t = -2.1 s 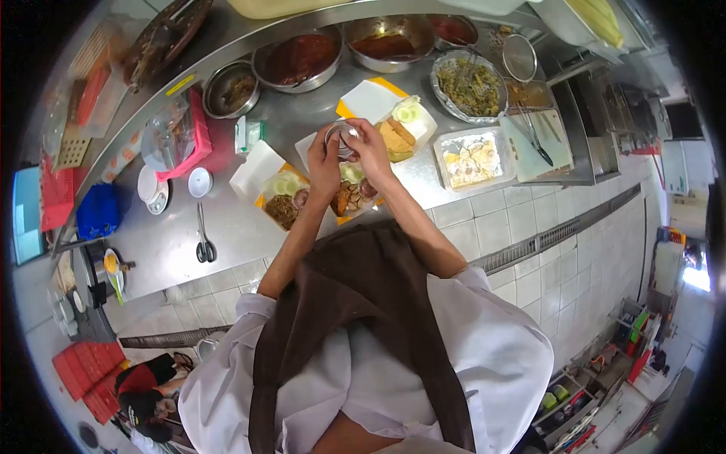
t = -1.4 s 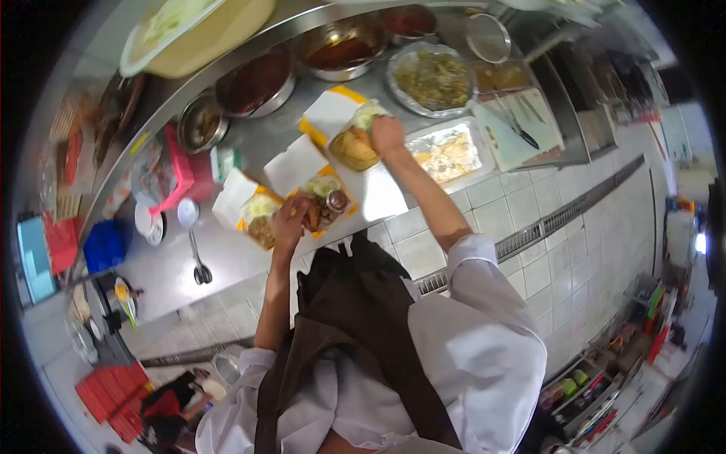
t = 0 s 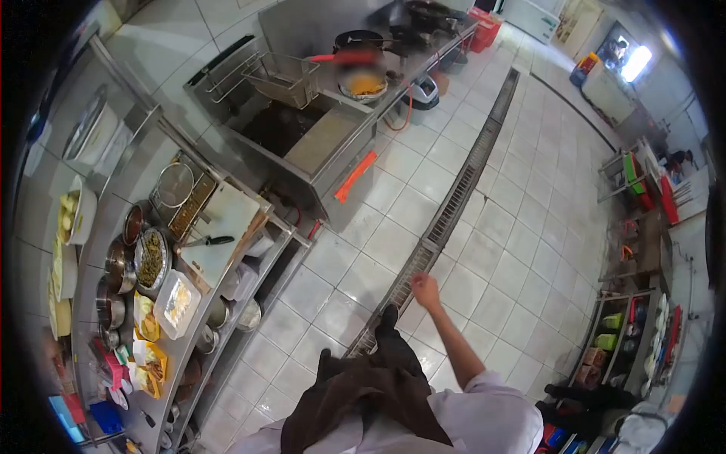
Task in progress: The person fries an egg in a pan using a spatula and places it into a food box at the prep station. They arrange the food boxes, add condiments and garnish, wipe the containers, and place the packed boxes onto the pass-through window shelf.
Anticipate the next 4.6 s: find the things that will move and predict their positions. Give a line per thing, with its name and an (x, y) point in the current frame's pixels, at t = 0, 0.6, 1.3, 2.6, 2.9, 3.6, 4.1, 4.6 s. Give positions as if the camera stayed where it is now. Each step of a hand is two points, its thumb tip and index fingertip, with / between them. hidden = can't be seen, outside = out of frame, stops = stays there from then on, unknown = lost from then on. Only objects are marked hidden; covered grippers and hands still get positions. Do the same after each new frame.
long-handled metal spatula: hidden hidden (384, 28) (377, 14) (376, 13) (389, 8) (377, 19) (372, 26)
left hand: (292, 379)/(300, 383) (360, 233)/(368, 234) (414, 101)/(412, 99) (390, 90)/(389, 92) (400, 96)/(397, 96) (418, 113)/(416, 115) (392, 91)/(389, 95) (392, 86)/(390, 88)
right hand: (412, 280)/(413, 278) (464, 148)/(465, 148) (462, 92)/(462, 92) (372, 12)/(372, 13) (375, 12)/(375, 14) (392, 11)/(390, 11) (356, 11)/(356, 12) (368, 14)/(371, 16)

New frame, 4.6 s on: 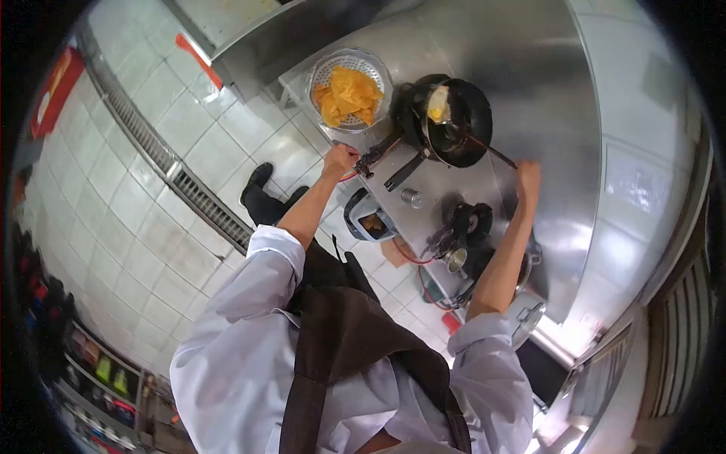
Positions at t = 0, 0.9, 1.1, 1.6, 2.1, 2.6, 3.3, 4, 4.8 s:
long-handled metal spatula: (482, 144) (472, 121) (472, 118) (470, 113) (465, 105) (462, 101) (446, 94) (486, 122) (495, 190)
fried egg: (438, 104) (441, 95) (442, 95) (439, 94) (435, 94) (436, 92) (431, 93) (443, 97) (452, 118)
left hand: (358, 156)/(357, 154) (355, 159)/(356, 154) (355, 159)/(356, 155) (354, 159)/(355, 154) (347, 153)/(348, 150) (301, 184)/(302, 184) (343, 161)/(342, 155) (250, 204)/(250, 205) (233, 231)/(238, 231)
right hand: (518, 162)/(515, 168) (510, 150)/(515, 147) (513, 144)/(518, 142) (511, 132)/(516, 130) (508, 123)/(515, 120) (515, 116)/(518, 114) (499, 95)/(501, 91) (517, 137)/(523, 134) (487, 204)/(488, 202)

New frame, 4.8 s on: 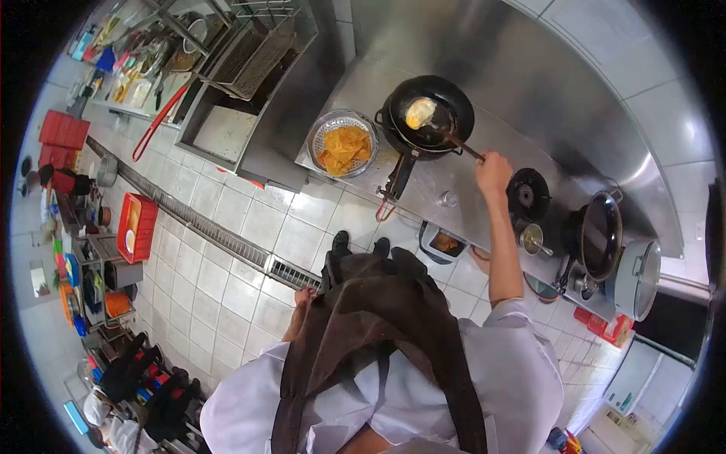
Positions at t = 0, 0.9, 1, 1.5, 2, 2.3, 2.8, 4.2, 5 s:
long-handled metal spatula: (456, 140) (439, 168) (438, 168) (436, 169) (435, 169) (435, 169) (443, 169) (448, 156) (370, 90)
fried egg: (420, 112) (421, 129) (421, 128) (419, 129) (420, 129) (421, 128) (426, 130) (419, 119) (327, 64)
left hand: (309, 285)/(314, 285) (313, 277)/(313, 276) (313, 278)/(314, 276) (314, 275)/(316, 275) (317, 279)/(315, 274) (318, 279)/(316, 275) (319, 279)/(316, 275) (320, 318)/(321, 321) (296, 331)/(299, 333)
right hand: (481, 160)/(483, 156) (455, 214)/(458, 197) (454, 216)/(457, 199) (450, 218)/(453, 203) (450, 220)/(452, 204) (449, 221)/(452, 205) (457, 207)/(458, 195) (467, 179)/(467, 171) (403, 111)/(405, 99)

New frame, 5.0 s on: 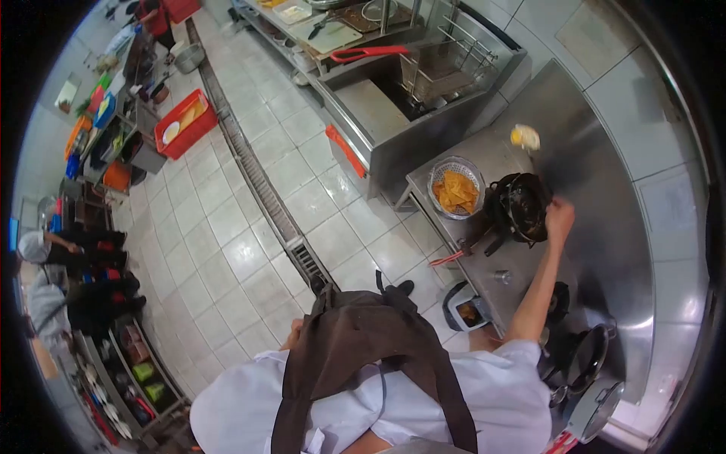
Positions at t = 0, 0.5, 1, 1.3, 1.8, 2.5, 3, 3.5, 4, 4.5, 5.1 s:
long-handled metal spatula: (540, 176) (459, 57) (352, 2) (340, 4) (321, 10) outside outside outside outside stops
fried egg: (525, 137) (442, 34) (346, 2) (340, 6) (331, 11) outside outside outside outside stops
left hand: (305, 319)/(305, 322) (243, 232)/(245, 235) (211, 244)/(210, 246) (208, 236)/(209, 241) (186, 81)/(188, 82) (223, 60)/(226, 62) (265, 1)/(267, 2) outside outside outside (262, 4)/(264, 2)
right hand: (552, 204)/(554, 197) (483, 71)/(483, 69) (372, 1)/(373, 3) (353, 4)/(355, 6) (328, 12)/(330, 13) outside outside outside outside outside outside

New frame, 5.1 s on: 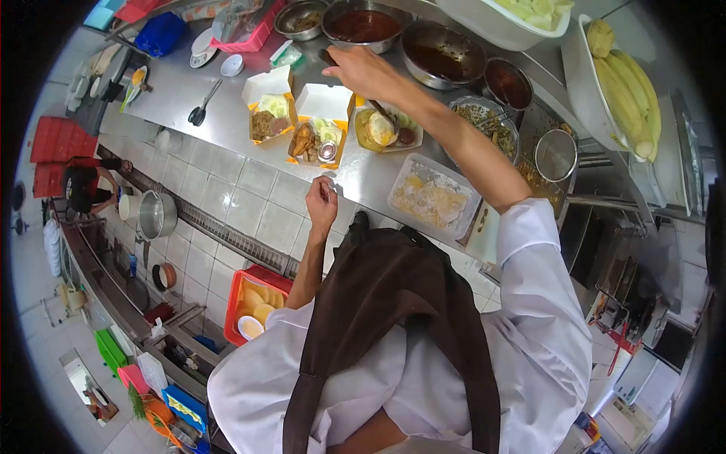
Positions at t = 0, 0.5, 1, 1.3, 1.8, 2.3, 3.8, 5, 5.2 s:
long-handled metal spatula: (374, 106) (350, 105) (491, 123) (584, 203) (547, 204) (550, 194) hidden hidden hidden
green and white tissue pack: (287, 56) (287, 56) (287, 56) (287, 56) (287, 56) (287, 56) (269, 46) (266, 63) (269, 65)
left hand: (330, 189)/(329, 181) (330, 197)/(329, 190) (336, 199)/(339, 194) (342, 205)/(345, 203) (336, 194)/(337, 192) (328, 213)/(327, 207) (220, 224)/(217, 220) (228, 160)/(226, 154) (221, 176)/(219, 173)
right hand: (326, 71)/(341, 62) (322, 66)/(336, 56) (526, 106)/(525, 110) (615, 237)/(612, 236) (533, 225)/(536, 223) (521, 202)/(526, 200) (273, 26)/(273, 23) (261, 47)/(256, 46) (262, 49)/(260, 49)

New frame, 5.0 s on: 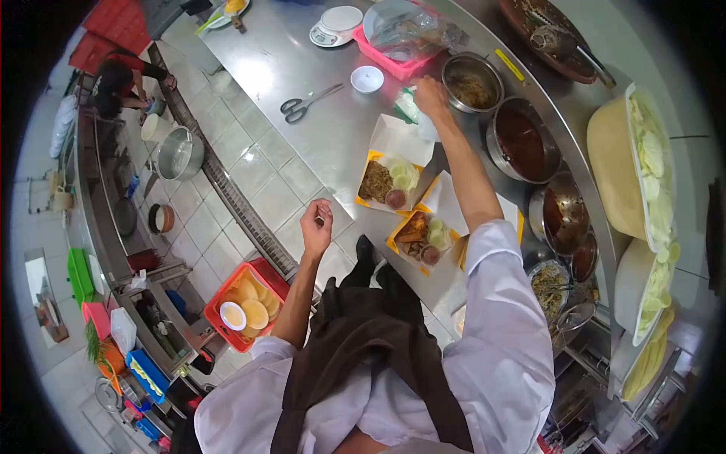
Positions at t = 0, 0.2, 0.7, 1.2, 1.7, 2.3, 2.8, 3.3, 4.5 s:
white tissue sheet: hidden hidden (415, 83) (438, 70) (433, 160) (499, 274) (485, 256) (476, 280) (481, 250)
left hand: (328, 212)/(329, 204) (310, 223)/(309, 217) (307, 211)/(309, 206) (354, 162)/(351, 147) (432, 184)/(425, 144) (441, 265)/(450, 248) (378, 234)/(386, 228) (372, 240)/(374, 228) (369, 247)/(370, 239)
right hand: (419, 90)/(413, 83) (417, 90)/(413, 86) (426, 82)/(425, 79) (452, 63)/(451, 56) (442, 171)/(445, 147) (494, 282)/(500, 272) (479, 267)/(481, 253) (474, 290)/(472, 283) (483, 261)/(480, 251)

